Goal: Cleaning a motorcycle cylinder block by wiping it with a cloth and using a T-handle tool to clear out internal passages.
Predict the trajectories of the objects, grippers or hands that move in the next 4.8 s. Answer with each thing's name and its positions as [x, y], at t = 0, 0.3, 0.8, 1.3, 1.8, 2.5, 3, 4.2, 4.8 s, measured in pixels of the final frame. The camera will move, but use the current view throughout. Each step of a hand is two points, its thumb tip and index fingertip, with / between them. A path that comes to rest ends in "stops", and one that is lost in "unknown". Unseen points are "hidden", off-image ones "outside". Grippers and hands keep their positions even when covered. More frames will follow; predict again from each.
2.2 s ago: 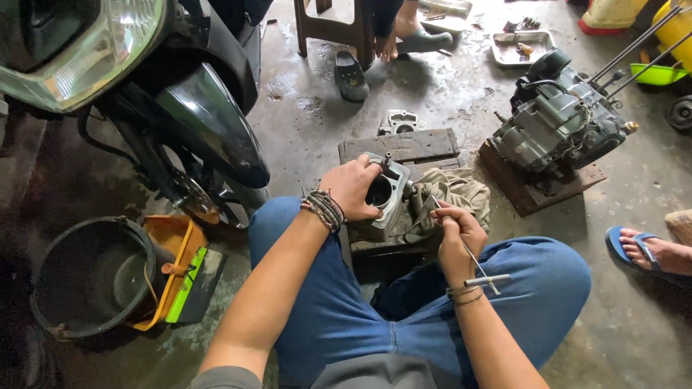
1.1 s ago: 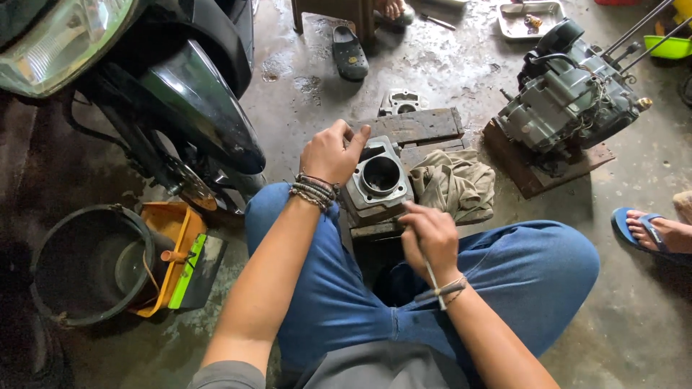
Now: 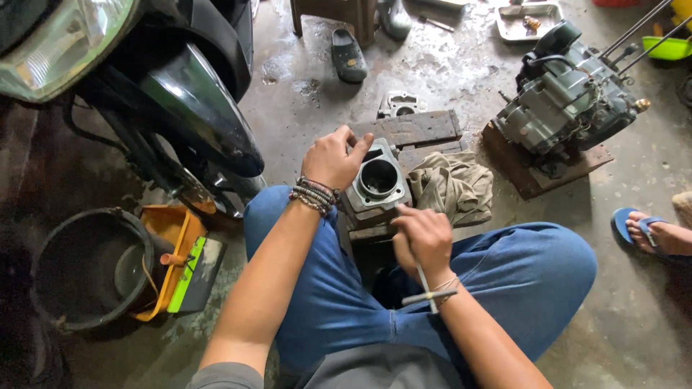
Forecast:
metal T-handle tool: [418, 266] [408, 267] [404, 268] [403, 268] [397, 272] [396, 273] [390, 275] [406, 268] [404, 271]
right hand: [404, 225]/[391, 223] [393, 232]/[384, 227] [388, 231]/[379, 226] [386, 232]/[376, 229] [381, 234]/[369, 230] [377, 235]/[366, 231] [371, 238]/[358, 235] [387, 230]/[379, 230] [388, 234]/[379, 230]

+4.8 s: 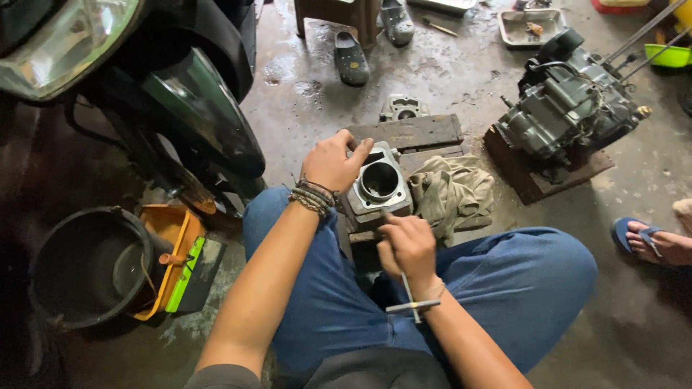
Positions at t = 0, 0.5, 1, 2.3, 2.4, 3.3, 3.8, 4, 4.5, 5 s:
metal T-handle tool: [403, 272] [398, 274] [398, 274] [420, 267] [410, 271] [411, 274] [409, 273] [411, 273] stops
left hand: [371, 143]/[352, 154] [371, 144]/[351, 153] [370, 142]/[350, 154] [371, 143]/[351, 155] [370, 142]/[351, 154] [372, 153]/[355, 159] [367, 164]/[356, 164] stops
right hand: [387, 235]/[378, 231] [381, 235]/[374, 231] [382, 236]/[374, 232] [406, 226]/[395, 226] [393, 232]/[383, 231] [396, 235]/[387, 233] [394, 234]/[384, 232] [400, 235]/[389, 232] [396, 237]/[387, 234] [402, 234]/[391, 230]

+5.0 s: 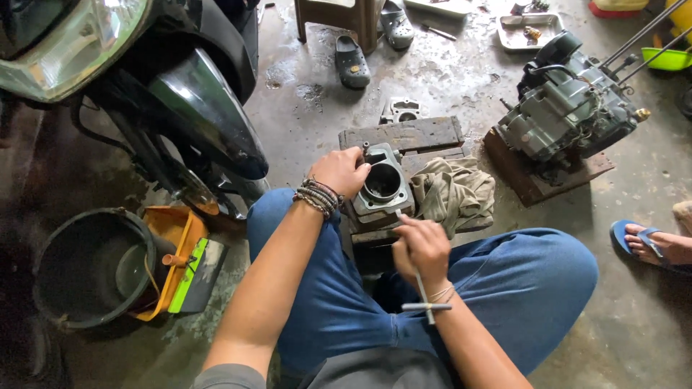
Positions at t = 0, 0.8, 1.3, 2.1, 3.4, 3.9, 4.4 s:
right hand: [404, 236]/[393, 232] [395, 234]/[385, 233] [394, 233]/[384, 230] [393, 234]/[385, 230] [390, 236]/[384, 230] [397, 235]/[388, 229] [406, 232]/[398, 227]

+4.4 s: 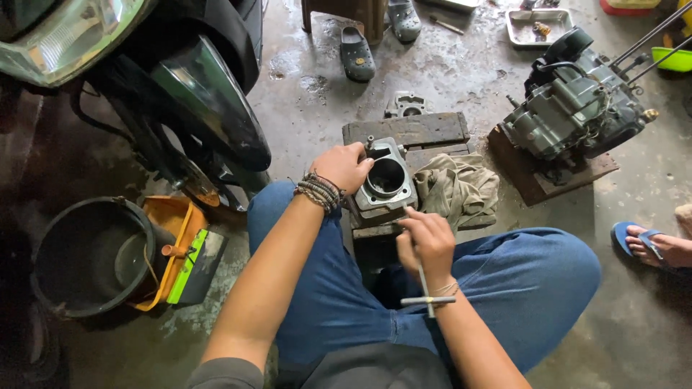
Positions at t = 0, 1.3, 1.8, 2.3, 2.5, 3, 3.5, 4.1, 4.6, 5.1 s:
metal T-handle tool: [421, 266] [430, 265] [426, 268] [423, 268] [427, 268] [427, 266] [422, 269] [412, 266] [411, 267] [404, 270]
right hand: [408, 228]/[400, 224] [417, 225]/[406, 221] [414, 227]/[402, 227] [410, 228]/[400, 228] [416, 227]/[404, 225] [415, 225]/[404, 224] [405, 231]/[396, 230] [399, 228]/[393, 227] [397, 229]/[389, 224] [388, 233]/[377, 228]

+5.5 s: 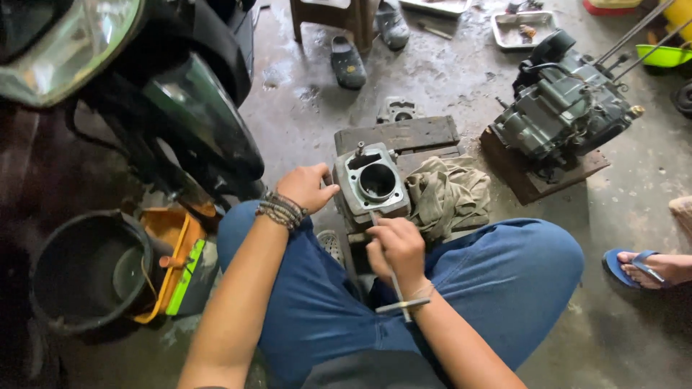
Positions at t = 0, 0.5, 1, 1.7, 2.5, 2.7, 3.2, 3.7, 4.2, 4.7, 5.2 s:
metal T-handle tool: [393, 271] [399, 271] [391, 279] [380, 280] [383, 276] [385, 275] [380, 288] [381, 279] [382, 277] stops
right hand: [378, 236]/[367, 233] [382, 234]/[373, 231] [377, 238]/[366, 234] [366, 243]/[356, 239] [369, 239]/[360, 237] [371, 238]/[362, 236] [361, 247]/[349, 245] [363, 240]/[353, 240] [365, 242]/[354, 241] [361, 239]/[351, 238] [359, 237]/[349, 235]

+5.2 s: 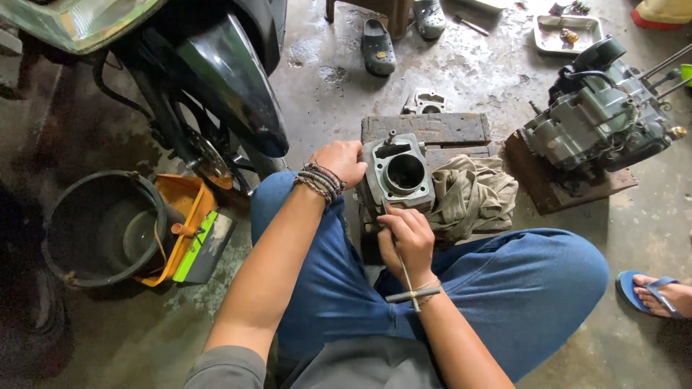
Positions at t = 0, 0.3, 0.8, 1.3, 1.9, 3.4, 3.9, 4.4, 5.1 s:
metal T-handle tool: [403, 263] [404, 264] [399, 262] [396, 262] [399, 264] [406, 260] [419, 266] [420, 268] [428, 270]
right hand: [387, 222]/[378, 220] [389, 224]/[379, 221] [385, 222]/[374, 219] [384, 223]/[371, 218] [382, 225]/[373, 221] [390, 221]/[380, 219] [405, 227]/[395, 224] [410, 231]/[399, 226] [416, 232]/[405, 229]

